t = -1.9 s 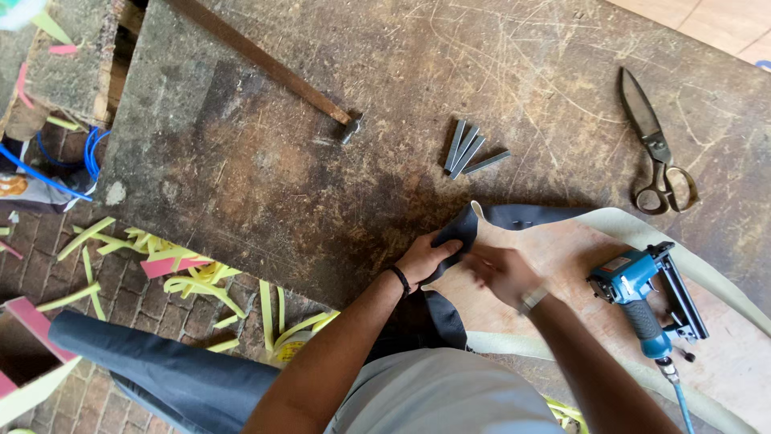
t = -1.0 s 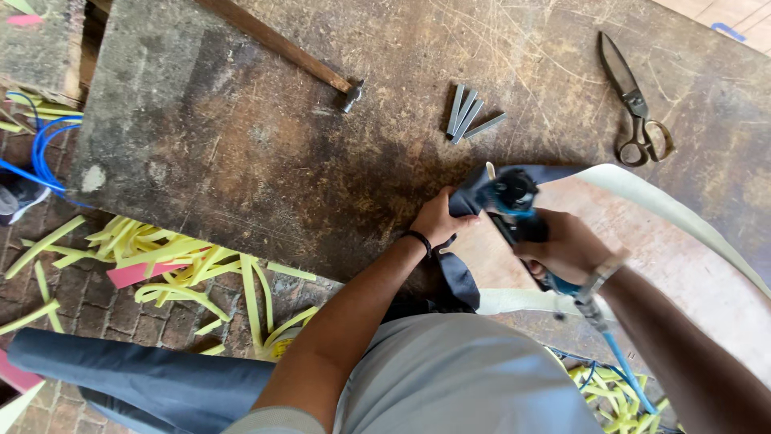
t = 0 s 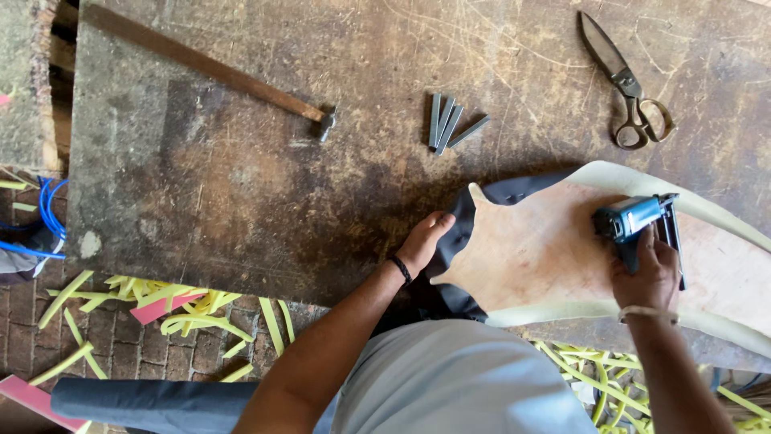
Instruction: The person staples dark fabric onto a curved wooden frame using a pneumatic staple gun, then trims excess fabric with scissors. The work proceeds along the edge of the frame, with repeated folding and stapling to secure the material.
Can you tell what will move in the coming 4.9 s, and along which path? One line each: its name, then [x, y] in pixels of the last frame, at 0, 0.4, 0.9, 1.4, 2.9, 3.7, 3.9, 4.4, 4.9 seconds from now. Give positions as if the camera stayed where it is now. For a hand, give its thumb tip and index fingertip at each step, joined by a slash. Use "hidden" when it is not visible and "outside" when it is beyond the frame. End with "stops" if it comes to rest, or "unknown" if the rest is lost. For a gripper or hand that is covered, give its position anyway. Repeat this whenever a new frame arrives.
blue pneumatic staple gun: [638, 231] [641, 237] [641, 237] [641, 237] [489, 234] [551, 235] [569, 237] [527, 216] [598, 210]
curved wooden frame with dark fabric: [602, 256] [593, 249] [582, 245] [579, 259] [592, 228] [639, 248] [652, 250] [638, 240] [640, 240]
left hand: [450, 216]/[458, 223] [455, 220]/[458, 213] [456, 231]/[452, 201] [459, 243]/[464, 222] [474, 267]/[476, 239] [482, 258]/[485, 223] [484, 218]/[500, 189] [485, 242]/[478, 227] [484, 245]/[489, 219]
right hand: [615, 253]/[649, 225] [484, 180]/[470, 208] [465, 222]/[477, 239] [466, 244]/[476, 259] [503, 259]/[513, 258] [540, 257]/[556, 264] [556, 260]/[572, 267] [520, 246]/[533, 248] [578, 235]/[594, 216]

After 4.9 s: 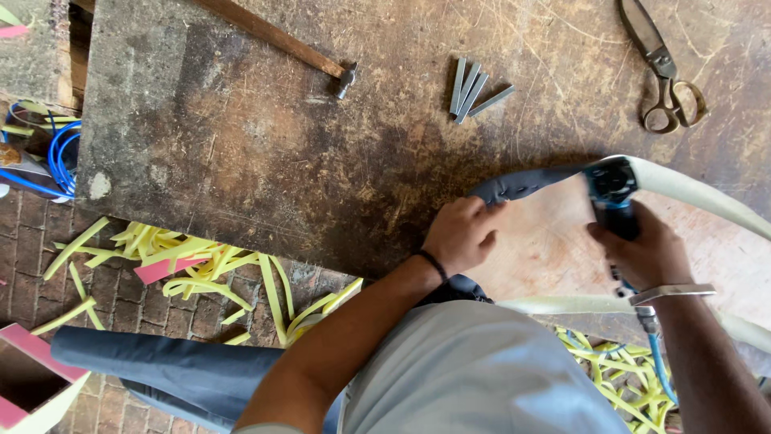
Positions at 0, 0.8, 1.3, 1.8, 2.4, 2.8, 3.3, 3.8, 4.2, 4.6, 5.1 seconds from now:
blue pneumatic staple gun: [614, 207] [644, 235] [644, 235] [644, 235] [644, 235] [644, 235] [611, 246] [513, 248] [577, 233] [619, 226] [619, 226]
curved wooden frame with dark fabric: [657, 241] [598, 259] [595, 262] [593, 254] [594, 251] [600, 253] [648, 262] [621, 253] [631, 250] [602, 257] [603, 247]
left hand: [490, 234]/[498, 208] [424, 267]/[415, 271] [395, 250]/[412, 237] [423, 239]/[441, 244] [438, 239]/[442, 226] [452, 234]/[448, 222] [457, 235]/[449, 222] [462, 234]/[454, 221] [462, 232]/[455, 220] [451, 225]/[454, 214] [426, 229]/[456, 227]
right hand: [590, 232]/[609, 214] [422, 266]/[442, 289] [441, 270]/[457, 284] [441, 266]/[456, 274] [447, 236]/[447, 244] [612, 267]/[648, 249] [597, 265]/[605, 264] [520, 277]/[537, 270] [565, 256]/[587, 241] [497, 286]/[505, 271] [455, 265]/[463, 259]

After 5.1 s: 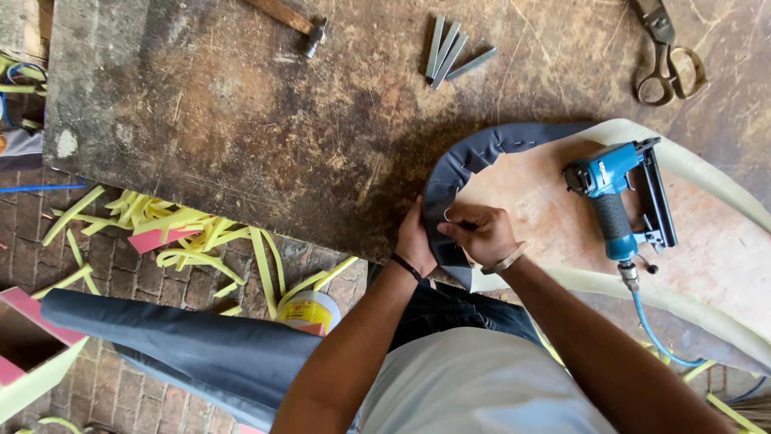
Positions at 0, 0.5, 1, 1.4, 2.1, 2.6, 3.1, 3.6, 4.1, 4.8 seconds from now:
blue pneumatic staple gun: [619, 193] [619, 193] [619, 193] [619, 189] [499, 231] [501, 219] [498, 229] [504, 270] [563, 252] [667, 293]
curved wooden frame with dark fabric: [602, 217] [604, 216] [598, 220] [597, 223] [634, 224] [635, 222] [629, 220] [625, 218] [634, 226] [674, 243]
left hand: [417, 194]/[449, 194] [427, 215]/[445, 198] [438, 209]/[443, 198] [443, 209]/[442, 197] [448, 205]/[448, 193] [450, 206]/[453, 194] [451, 205]/[457, 194] [451, 206]/[454, 192] [452, 204]/[453, 192] [391, 192]/[394, 180]
right hand: [444, 231]/[452, 226] [448, 221]/[449, 213] [449, 207]/[448, 208] [588, 229]/[640, 199] [513, 252]/[508, 225] [516, 241]/[513, 219] [510, 250]/[506, 227] [525, 282]/[505, 253] [551, 276]/[566, 258] [637, 314]/[690, 285]

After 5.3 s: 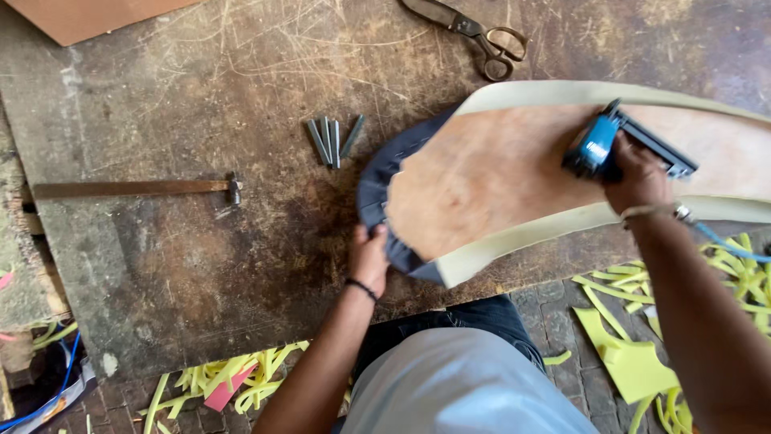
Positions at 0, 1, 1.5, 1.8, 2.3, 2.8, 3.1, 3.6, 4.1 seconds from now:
blue pneumatic staple gun: [617, 145] [632, 143] [632, 143] [632, 143] [632, 143] [618, 138] [531, 249] [467, 276] [528, 283]
curved wooden frame with dark fabric: [584, 163] [562, 164] [553, 165] [556, 159] [570, 162] [564, 162] [572, 153] [574, 151] [608, 150]
left hand: [382, 226]/[384, 222] [427, 269]/[425, 259] [440, 276]/[429, 272] [445, 259]/[430, 257] [450, 251]/[430, 242] [435, 236]/[417, 229] [438, 237]/[420, 229] [448, 233]/[430, 227] [444, 227]/[428, 224]
right hand: [599, 176]/[613, 132] [446, 280]/[450, 275] [446, 269]/[448, 270] [438, 247]/[438, 242] [447, 249]/[443, 243] [588, 169]/[626, 124] [522, 274]/[532, 259] [469, 300]/[475, 285] [512, 307]/[526, 311]

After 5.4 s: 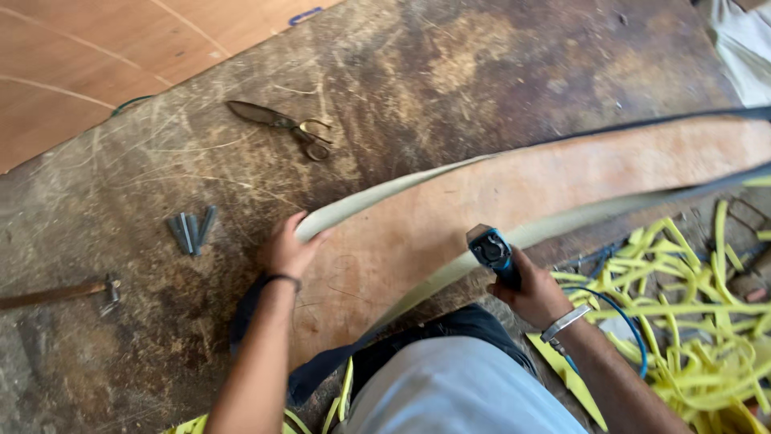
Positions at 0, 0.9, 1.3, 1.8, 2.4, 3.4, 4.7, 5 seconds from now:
blue pneumatic staple gun: [494, 254] [390, 224] [479, 230] [569, 211] [547, 180] [695, 193] [613, 99] [613, 99]
curved wooden frame with dark fabric: [506, 199] [427, 231] [422, 247] [493, 222] [514, 218] [541, 214] [530, 253] [486, 261]
left hand: [329, 231]/[304, 214] [361, 256]/[357, 232] [365, 248]/[360, 228] [492, 169]/[490, 169] [492, 206]/[491, 182] [610, 185]/[623, 161] [466, 293]/[479, 298] [442, 290]/[446, 288]
right hand: [488, 284]/[500, 245] [397, 250]/[412, 240] [472, 251]/[494, 255] [567, 235]/[581, 229] [547, 206]/[557, 197] [681, 221]/[692, 227] [541, 199]/[534, 177] [489, 233]/[506, 205]

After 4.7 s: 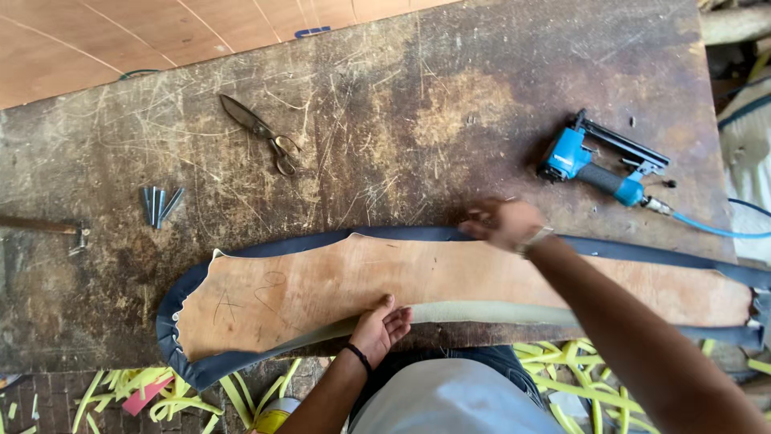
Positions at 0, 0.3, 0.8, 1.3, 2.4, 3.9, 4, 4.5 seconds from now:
curved wooden frame with dark fabric: [452, 277] [394, 274] [273, 99] [262, 144] [274, 285] [287, 275] stops
large metal scissors: [263, 130] [263, 130] [263, 130] [263, 130] [263, 130] [367, 282] [379, 274] [420, 231]
left hand: [387, 298]/[400, 307] [357, 290]/[364, 289] [242, 106]/[254, 111] unknown
right hand: [467, 229]/[475, 207] [387, 248]/[421, 227] [321, 92]/[375, 112] [299, 123]/[314, 114] [313, 302]/[313, 307] [400, 311]/[413, 338] [409, 305]/[422, 331] [449, 256]/[468, 284]

